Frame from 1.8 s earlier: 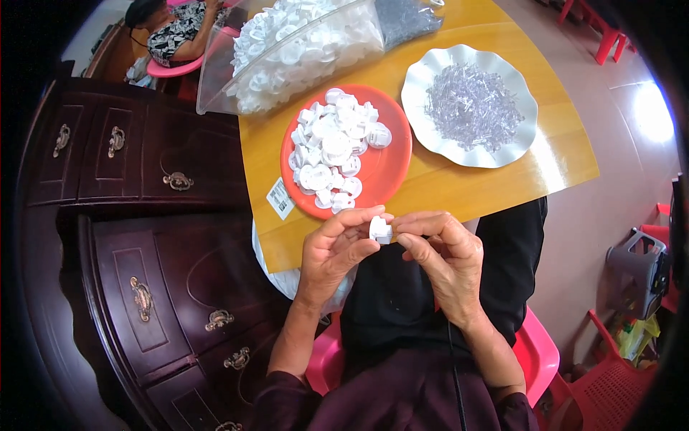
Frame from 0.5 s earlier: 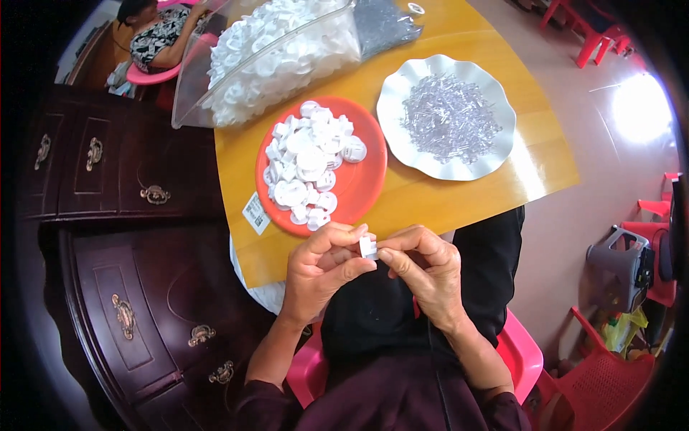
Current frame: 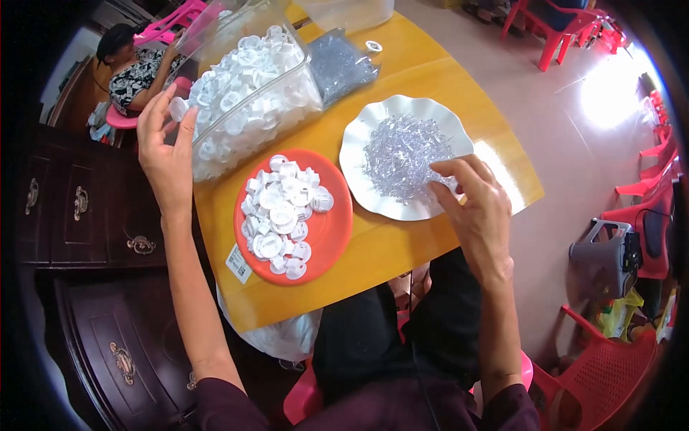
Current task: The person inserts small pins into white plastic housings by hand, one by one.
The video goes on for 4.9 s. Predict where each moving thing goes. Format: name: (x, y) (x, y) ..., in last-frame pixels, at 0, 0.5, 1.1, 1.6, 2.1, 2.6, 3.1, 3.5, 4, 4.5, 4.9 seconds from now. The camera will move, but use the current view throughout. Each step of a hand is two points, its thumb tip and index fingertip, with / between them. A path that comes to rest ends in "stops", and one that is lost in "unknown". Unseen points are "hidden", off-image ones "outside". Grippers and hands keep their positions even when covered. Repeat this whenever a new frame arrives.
white plastic housing: (295, 269) (295, 269) (295, 269) (295, 269) (295, 269) (295, 269) (295, 269) (295, 269) (301, 264) (297, 264) (321, 282)
small metal pin: hidden hidden (371, 236) (333, 280) (333, 288) (343, 278) (346, 279) (348, 281) (346, 280) (342, 282) (338, 288)
left hand: (193, 110)/(178, 90) (199, 109)/(197, 96) (284, 231)/(284, 212) (333, 292)/(325, 271) (326, 294)/(322, 290) (256, 250)/(242, 243) (279, 255)/(274, 247) (290, 254)/(286, 249) (301, 259)/(290, 250) (311, 274)/(291, 246) (330, 290)/(314, 260)
right hand: (436, 187)/(438, 171) (420, 178)/(419, 172) (387, 242)/(391, 237) (347, 286)/(353, 280) (342, 295)/(346, 285) (350, 279)/(350, 276) (354, 283)/(354, 278) (355, 284)/(357, 280) (354, 285)/(356, 280) (351, 288)/(353, 282) (342, 301)/(343, 289)

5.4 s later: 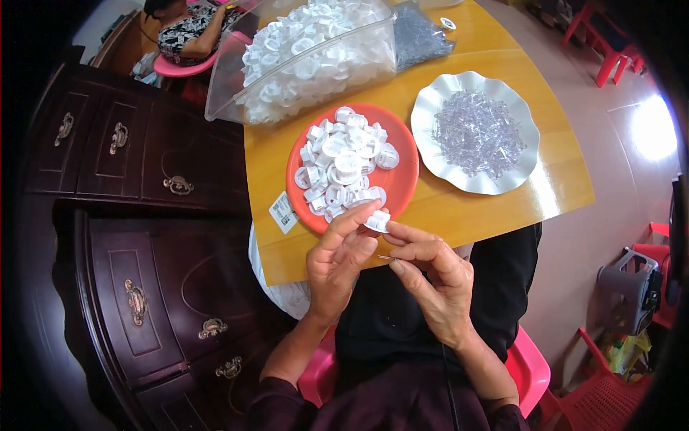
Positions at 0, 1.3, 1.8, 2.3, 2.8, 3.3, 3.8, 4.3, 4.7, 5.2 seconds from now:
white plastic housing: (377, 221) (376, 233) (379, 237) (381, 244) (390, 251) (386, 258) (400, 228) hidden hidden hidden
small metal pin: (384, 258) (384, 246) (391, 243) (394, 249) (397, 253) (398, 257) hidden hidden hidden hidden
left hand: (369, 241)/(368, 207) (359, 238)/(375, 208) (364, 242)/(377, 214) (369, 249)/(378, 221) (383, 264)/(385, 229) (384, 275)/(383, 238) (391, 245)/(391, 210) (261, 51)/(242, 32) (261, 57)/(257, 46) (260, 53)/(261, 45)
right hand: (390, 269)/(394, 256) (395, 250)/(398, 241) (398, 249)/(403, 240) (402, 253)/(405, 244) (403, 259)/(405, 250) (406, 260)/(405, 256) (412, 239)/(417, 233) (505, 176)/(515, 148) (485, 151)/(485, 140) (448, 117)/(465, 90)

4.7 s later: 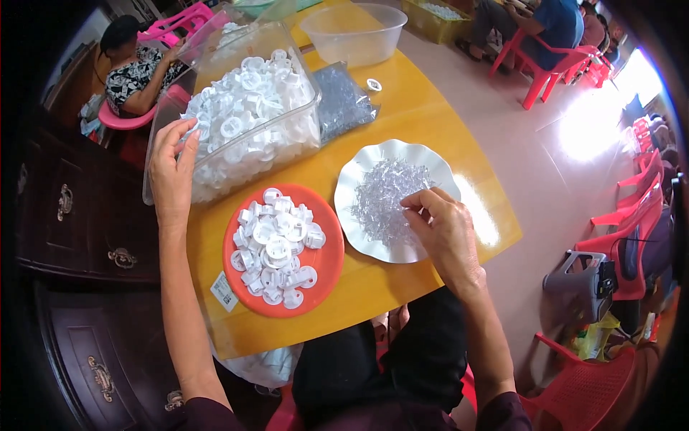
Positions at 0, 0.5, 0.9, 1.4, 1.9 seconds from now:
right hand: (409, 217)/(409, 206) (372, 188)/(389, 157) (387, 192)/(396, 182) (418, 204)/(415, 194) (427, 208)/(421, 191)

